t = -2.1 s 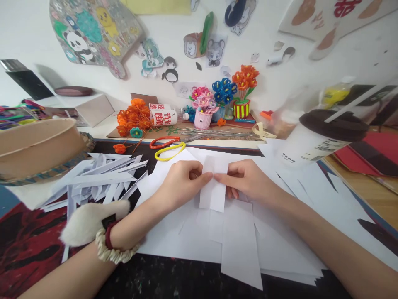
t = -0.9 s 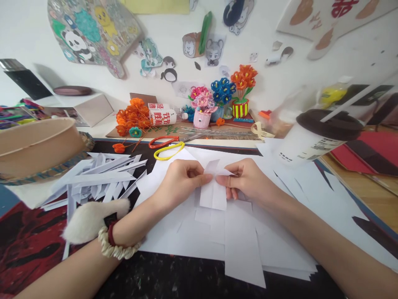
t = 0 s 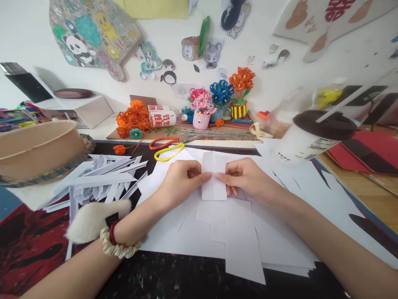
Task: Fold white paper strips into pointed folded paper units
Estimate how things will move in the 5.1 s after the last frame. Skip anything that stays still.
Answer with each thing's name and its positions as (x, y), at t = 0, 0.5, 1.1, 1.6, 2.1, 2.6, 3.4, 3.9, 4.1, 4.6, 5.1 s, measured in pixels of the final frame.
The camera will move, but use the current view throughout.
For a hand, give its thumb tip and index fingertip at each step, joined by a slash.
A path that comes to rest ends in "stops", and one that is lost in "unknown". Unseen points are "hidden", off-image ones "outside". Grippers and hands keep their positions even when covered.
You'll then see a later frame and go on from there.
left hand: (211, 174)/(196, 182) (213, 174)/(197, 183) (212, 172)/(198, 183) (213, 174)/(200, 182) (213, 176)/(208, 184) (216, 177)/(215, 182) (217, 174)/(214, 182) (219, 182)/(213, 190) (218, 178)/(209, 191) (215, 170)/(208, 183) (209, 164)/(204, 174)
right hand: (211, 178)/(230, 187) (209, 176)/(226, 184) (211, 176)/(227, 185) (210, 173)/(220, 182) (212, 176)/(220, 184) (213, 178)/(213, 181) (212, 172)/(217, 181) (216, 162)/(221, 172) (215, 165)/(220, 170) (220, 158)/(228, 170) (218, 160)/(218, 170)

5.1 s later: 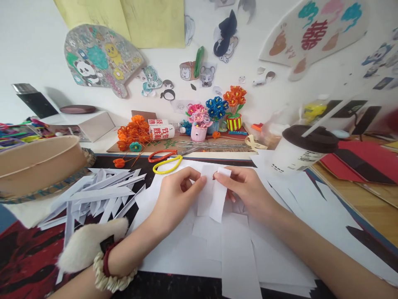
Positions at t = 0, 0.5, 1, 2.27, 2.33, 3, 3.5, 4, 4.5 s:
small creased white paper strip: (213, 192) (212, 192) (210, 190) (215, 185) (214, 185) (221, 156) (224, 160) (227, 165) (222, 166)
left hand: (206, 178)/(202, 187) (205, 178)/(200, 187) (203, 177)/(199, 186) (210, 184)/(210, 190) (208, 183)/(209, 190) (190, 179)/(207, 183) unknown
right hand: (215, 174)/(215, 183) (213, 174)/(225, 192) (212, 177)/(221, 191) (215, 174)/(218, 182) (215, 175)/(218, 181) (239, 158)/(237, 149) unknown

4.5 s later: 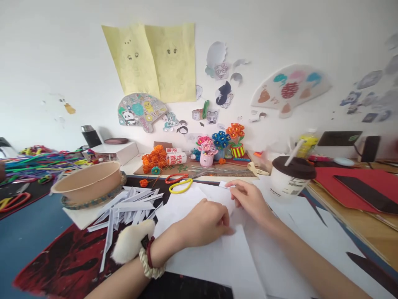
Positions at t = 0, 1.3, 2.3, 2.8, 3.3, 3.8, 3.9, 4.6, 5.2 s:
small creased white paper strip: (226, 187) (221, 189) (222, 191) (222, 200) (223, 204) (224, 210) (224, 210) (225, 212) (226, 214)
left hand: (230, 230)/(223, 231) (212, 191)/(214, 189) (216, 189)/(218, 191) (229, 199)/(224, 209) (230, 200)/(221, 213) (229, 196)/(224, 209) (229, 196)/(224, 209) stops
right hand: (231, 190)/(226, 187) (219, 190)/(218, 198) (224, 184)/(224, 199) (227, 184)/(222, 191) (227, 184)/(230, 200) (225, 188)/(233, 206) (225, 188)/(233, 206) (226, 189)/(239, 211) (227, 188)/(241, 208)

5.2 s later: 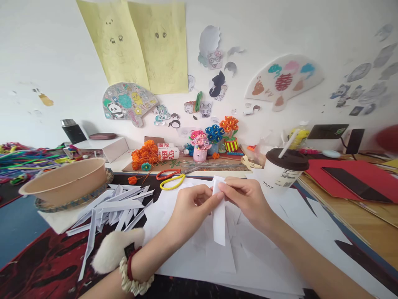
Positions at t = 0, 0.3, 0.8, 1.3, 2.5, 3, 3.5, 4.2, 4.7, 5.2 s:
small creased white paper strip: (219, 210) (220, 215) (219, 216) (219, 216) (220, 204) (222, 200) (227, 192) (217, 209) (228, 202) (231, 194)
left hand: (223, 191)/(214, 207) (216, 185)/(213, 191) (213, 186)/(210, 195) (213, 186)/(207, 198) (229, 200)/(228, 206) (228, 201)/(224, 211) (229, 203)/(222, 217) (221, 189)/(215, 210) (228, 199)/(225, 219) (227, 201)/(223, 224)
right hand: (220, 183)/(235, 204) (218, 187)/(233, 206) (215, 191)/(233, 209) (215, 191)/(232, 210) (225, 179)/(239, 200) (227, 176)/(241, 197) (232, 172)/(246, 191) (220, 185)/(236, 207) (231, 175)/(242, 196) (232, 171)/(246, 190)

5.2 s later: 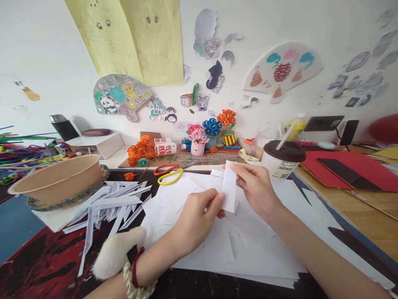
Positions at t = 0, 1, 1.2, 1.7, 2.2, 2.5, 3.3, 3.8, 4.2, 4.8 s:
small creased white paper strip: (229, 187) (218, 208) (228, 193) (223, 188) (224, 188) (223, 183) (212, 183) (213, 180) (210, 185) (216, 192)
left hand: (224, 194)/(221, 216) (217, 188)/(211, 205) (223, 198)/(219, 216) (218, 189)/(216, 205) (224, 197)/(218, 216) (219, 192)/(218, 209) (215, 188)/(212, 183) (216, 185)/(214, 186) (203, 179)/(205, 184) (205, 179)/(204, 183)
right hand: (229, 165)/(243, 183) (213, 181)/(217, 192) (228, 166)/(228, 173) (225, 164)/(223, 172) (223, 170)/(225, 177) (234, 159)/(230, 170) (210, 189)/(216, 201) (205, 193)/(215, 199) (212, 181)/(220, 191) (213, 181)/(205, 178)

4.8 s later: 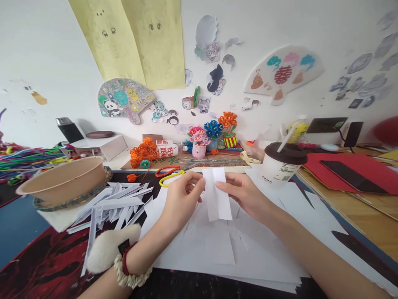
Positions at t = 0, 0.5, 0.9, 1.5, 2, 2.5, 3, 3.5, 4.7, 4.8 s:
small creased white paper strip: (216, 194) (216, 200) (217, 205) (219, 203) (221, 203) (220, 207) (216, 200) (215, 203) (220, 206) (221, 207)
left hand: (206, 180)/(205, 185) (209, 184)/(209, 187) (204, 185)/(208, 187) (207, 189)/(215, 185) (212, 184)/(215, 185) (211, 183)/(212, 188) (208, 179)/(205, 184) (212, 179)/(208, 194) (212, 182)/(211, 194) (213, 183)/(212, 190)
right hand: (214, 182)/(206, 180) (211, 186)/(205, 189) (210, 189)/(210, 198) (214, 181)/(225, 198) (215, 182)/(220, 196) (208, 192)/(211, 199) (209, 195)/(217, 205) (207, 198)/(211, 203) (211, 189)/(215, 201) (212, 190)/(216, 202)

